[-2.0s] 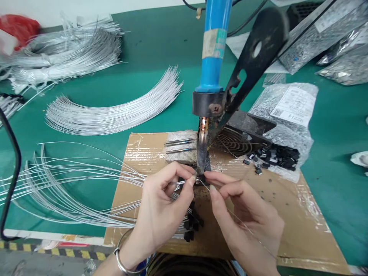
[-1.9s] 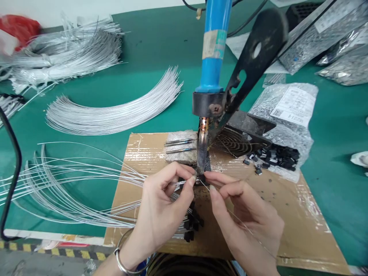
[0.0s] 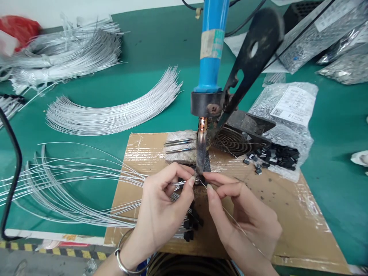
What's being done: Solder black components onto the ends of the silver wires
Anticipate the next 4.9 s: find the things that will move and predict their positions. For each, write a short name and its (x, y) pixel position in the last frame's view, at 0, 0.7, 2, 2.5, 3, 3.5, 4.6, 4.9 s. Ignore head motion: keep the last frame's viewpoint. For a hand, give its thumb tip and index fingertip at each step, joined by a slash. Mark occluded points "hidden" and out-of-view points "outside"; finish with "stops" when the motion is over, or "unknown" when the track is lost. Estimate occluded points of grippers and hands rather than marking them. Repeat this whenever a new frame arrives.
thin solder wire: (236, 222) (235, 222) (232, 223) (231, 224) (231, 223) (231, 224) (293, 223) (279, 206)
few silver wires with black end: (118, 172) (118, 172) (118, 173) (118, 173) (118, 173) (117, 173) (110, 180) (108, 179)
small black component: (201, 180) (200, 180) (202, 180) (202, 180) (202, 181) (202, 181) (192, 191) (190, 187)
left hand: (192, 179)/(196, 186) (192, 179)/(195, 187) (192, 181)/(196, 188) (192, 181)/(196, 188) (193, 182)/(196, 189) (193, 182)/(196, 189) (184, 198)/(185, 196) (179, 198)/(186, 194)
right hand: (210, 192)/(212, 201) (210, 193)/(211, 203) (208, 193)/(209, 200) (208, 193)/(209, 199) (209, 192)/(209, 198) (209, 192)/(209, 199) (265, 186)/(267, 192) (244, 182)/(246, 190)

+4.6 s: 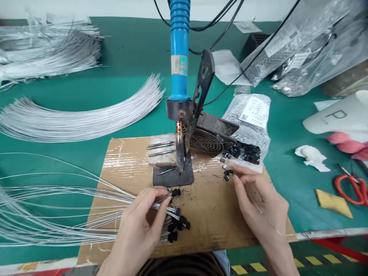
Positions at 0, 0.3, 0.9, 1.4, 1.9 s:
thin solder wire: (258, 208) (248, 196) (256, 201) (263, 207) hidden
few silver wires with black end: (86, 189) (85, 187) (88, 182) stops
handful of black components: (236, 152) (236, 152) (234, 152) (228, 163) (227, 173)
left hand: (167, 200)/(169, 198) (163, 200)/(169, 195) (130, 174)/(129, 170) (115, 152)/(112, 153) (111, 132)/(114, 132)
right hand: (237, 180)/(239, 185) (221, 179)/(223, 185) (230, 154)/(229, 160) (231, 183)/(231, 190) (251, 182)/(232, 175)

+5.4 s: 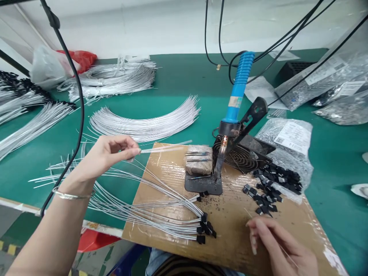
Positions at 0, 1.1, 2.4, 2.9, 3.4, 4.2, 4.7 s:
thin solder wire: (272, 239) (245, 230) (238, 223) (242, 229) (242, 227) (245, 223) (243, 219)
few silver wires: (118, 152) (145, 186) (149, 173) (151, 174) stops
left hand: (142, 151)/(137, 156) (155, 189)/(153, 197) (209, 208)/(206, 219) (212, 205)/(212, 217) (211, 206)/(209, 216) (209, 200)/(209, 209) (207, 199)/(210, 210)
right hand: (256, 220)/(250, 227) (215, 211)/(218, 223) (218, 207)/(218, 224) (219, 206)/(218, 220) (227, 204)/(219, 215) (218, 203)/(214, 200) (220, 202)/(214, 200)

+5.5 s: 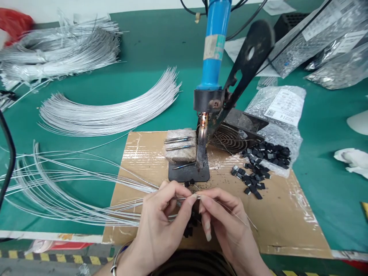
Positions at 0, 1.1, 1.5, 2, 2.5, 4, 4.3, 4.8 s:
thin solder wire: (227, 211) (225, 209) (226, 209) (226, 207) (228, 209) (276, 221) (299, 234) (306, 227)
few silver wires: (116, 176) (116, 175) (116, 173) (115, 172) (116, 172) (117, 166) stops
left hand: (191, 196)/(190, 207) (191, 195)/(192, 205) (190, 194)/(190, 202) (189, 191)/(188, 197) (189, 193)/(189, 199) (189, 190)/(191, 192) (189, 190)/(191, 191) (189, 190)/(192, 194)
right hand: (203, 198)/(197, 201) (203, 195)/(197, 200) (204, 194)/(198, 199) (205, 195)/(197, 194) (203, 196)/(198, 199) (239, 197)/(238, 190) (259, 198)/(262, 194) (258, 200)/(263, 197)

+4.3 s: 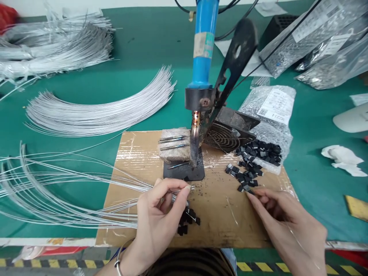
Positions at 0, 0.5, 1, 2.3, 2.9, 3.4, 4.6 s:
thin solder wire: (289, 228) (295, 222) (240, 208) (237, 212) (230, 206) stops
small black component: (251, 192) (252, 199) (201, 192) (197, 184) (195, 175) stops
left hand: (184, 190)/(186, 190) (183, 190)/(187, 194) (188, 192)/(189, 199) (190, 184)/(191, 191) (187, 175)/(189, 182) (187, 171)/(187, 177) (187, 171)/(187, 175)
right hand: (252, 195)/(255, 191) (251, 197)/(256, 194) (204, 188)/(199, 187) (224, 187)/(217, 174) (211, 184)/(212, 196) (207, 183)/(211, 195) (207, 183)/(210, 195)

